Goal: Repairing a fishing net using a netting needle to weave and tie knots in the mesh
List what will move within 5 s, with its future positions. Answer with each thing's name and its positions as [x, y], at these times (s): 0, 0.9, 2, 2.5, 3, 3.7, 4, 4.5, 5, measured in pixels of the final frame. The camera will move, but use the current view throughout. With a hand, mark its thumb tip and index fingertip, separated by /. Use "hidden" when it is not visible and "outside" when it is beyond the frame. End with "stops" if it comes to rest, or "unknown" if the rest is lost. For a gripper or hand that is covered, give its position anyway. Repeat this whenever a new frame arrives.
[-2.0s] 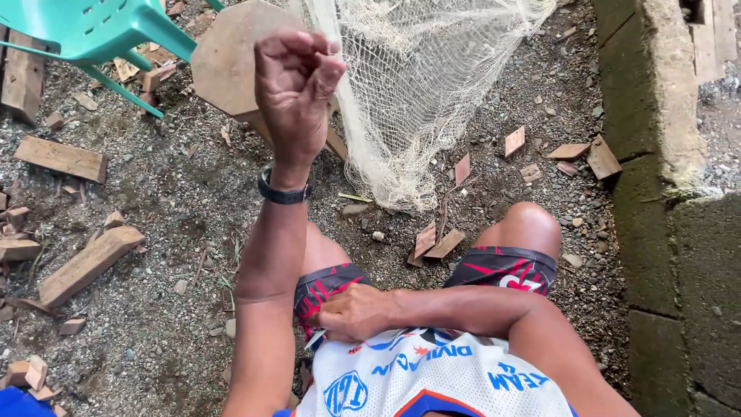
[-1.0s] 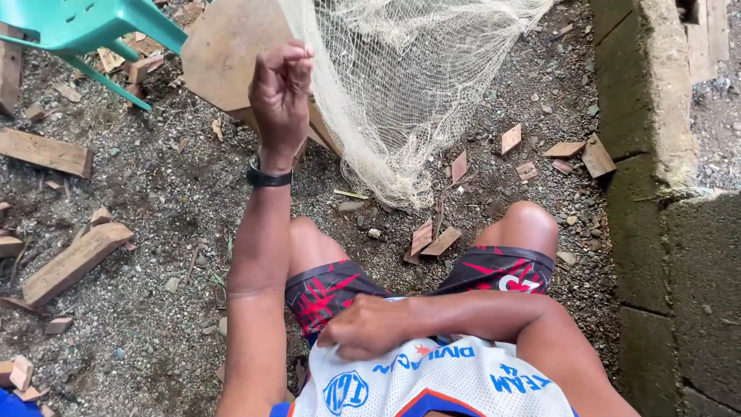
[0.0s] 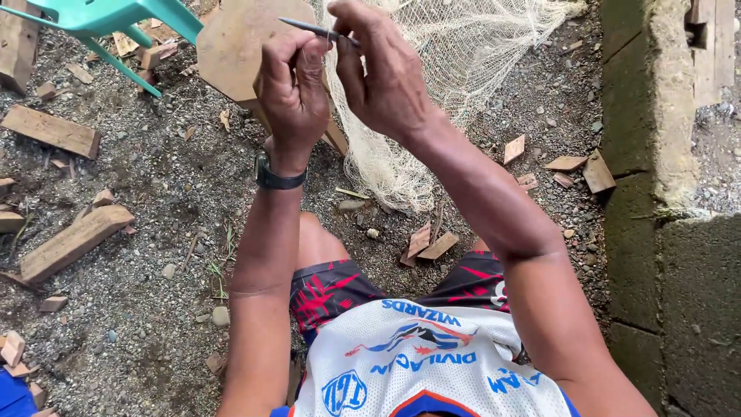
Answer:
gray netting needle: [318, 31] [360, 24] [346, 81] [362, 105] [380, 132] [309, 56] [312, 55] [308, 71] [331, 58]
white fishing net: [446, 70] [378, 116] [403, 141] [399, 96] [376, 85] [398, 136] [402, 138] [456, 82] [458, 78]
left hand: [312, 47]/[314, 42] [313, 49]/[312, 45] [269, 20]/[280, 11] [250, 28]/[248, 3] [252, 20]/[254, 5] [249, 26]/[254, 4] [255, 24]/[260, 8] [282, 30]/[288, 38] [292, 29]/[295, 42]
right hand: [345, 41]/[335, 13] [411, 25]/[390, 44] [352, 82]/[342, 82] unknown

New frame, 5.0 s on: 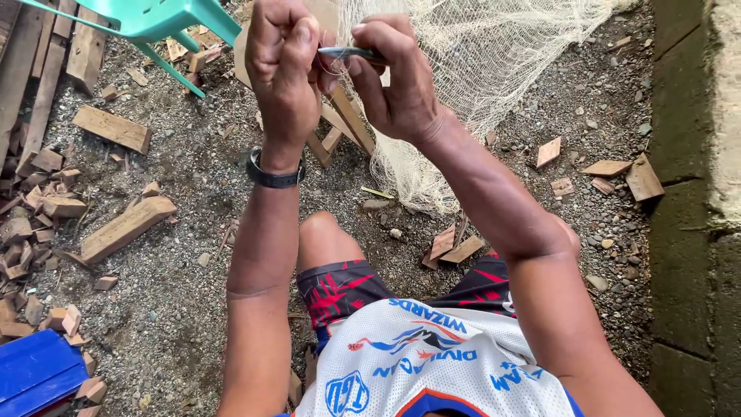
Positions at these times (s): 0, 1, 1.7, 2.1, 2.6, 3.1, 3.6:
gray netting needle: [345, 52] [329, 57] [623, 152] [451, 163] [460, 233] [355, 291] hidden
white fishing net: [469, 70] [480, 76] [438, 85] [422, 87] [421, 90] [419, 91] [425, 88]
left hand: [305, 24]/[309, 37] [328, 37]/[336, 32] [311, 11]/outside [266, 12]/[278, 22] [244, 19]/[258, 22] [271, 5]/[267, 35] outside
right hand: [357, 63]/[363, 34] [334, 91]/[338, 31] [658, 151]/[631, 132] [442, 177]/[433, 160] [427, 246]/[419, 243] [355, 291]/[342, 276] [324, 310]/[326, 307]

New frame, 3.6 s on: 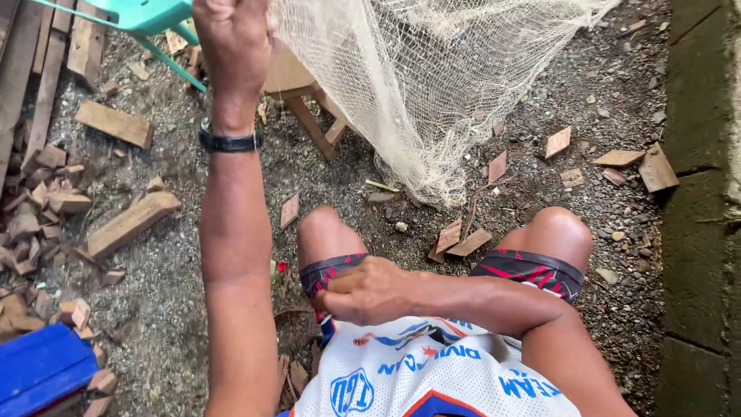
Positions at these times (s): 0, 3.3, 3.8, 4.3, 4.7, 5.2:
gray netting needle: hidden hidden hidden hidden [324, 242] [303, 235]
white fishing net: [428, 75] [421, 165] stops
right hand: [329, 306]/[330, 303] [261, 149]/[251, 139] [426, 314]/[386, 309] [402, 213]/[403, 180] [329, 248]/[320, 239] [309, 250]/[307, 243]

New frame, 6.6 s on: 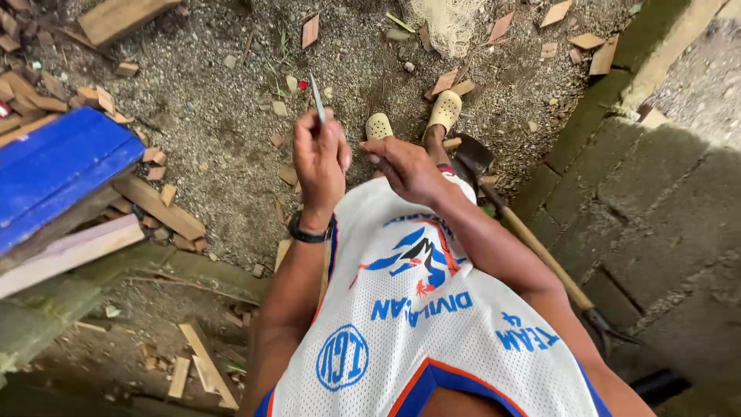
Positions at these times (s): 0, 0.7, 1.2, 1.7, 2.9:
gray netting needle: [318, 102] [352, 82] [436, 93] [442, 128] [375, 76]
left hand: [327, 129]/[335, 121] [337, 70]/[352, 55] [421, 113]/[428, 92] [440, 128]/[443, 126] [368, 65]/[377, 63]
right hand: [375, 160]/[363, 146] [421, 154]/[413, 152] [451, 130]/[451, 125] [462, 116]/[462, 108] [428, 127]/[424, 110]

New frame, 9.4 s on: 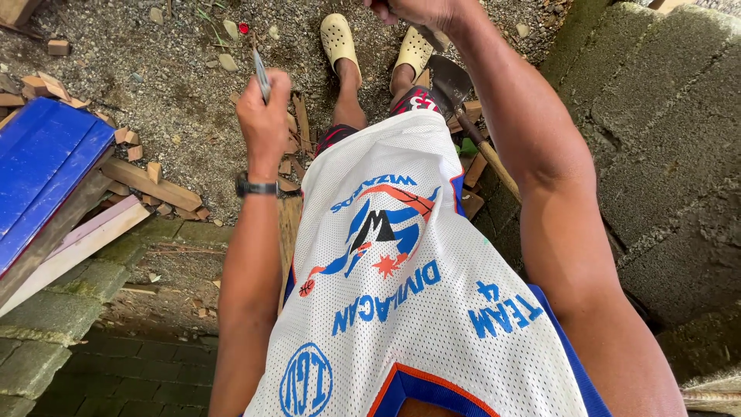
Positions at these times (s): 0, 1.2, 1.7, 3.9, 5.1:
gray netting needle: [262, 76] outside outside outside outside
left hand: [271, 72]/[280, 75] outside outside outside outside

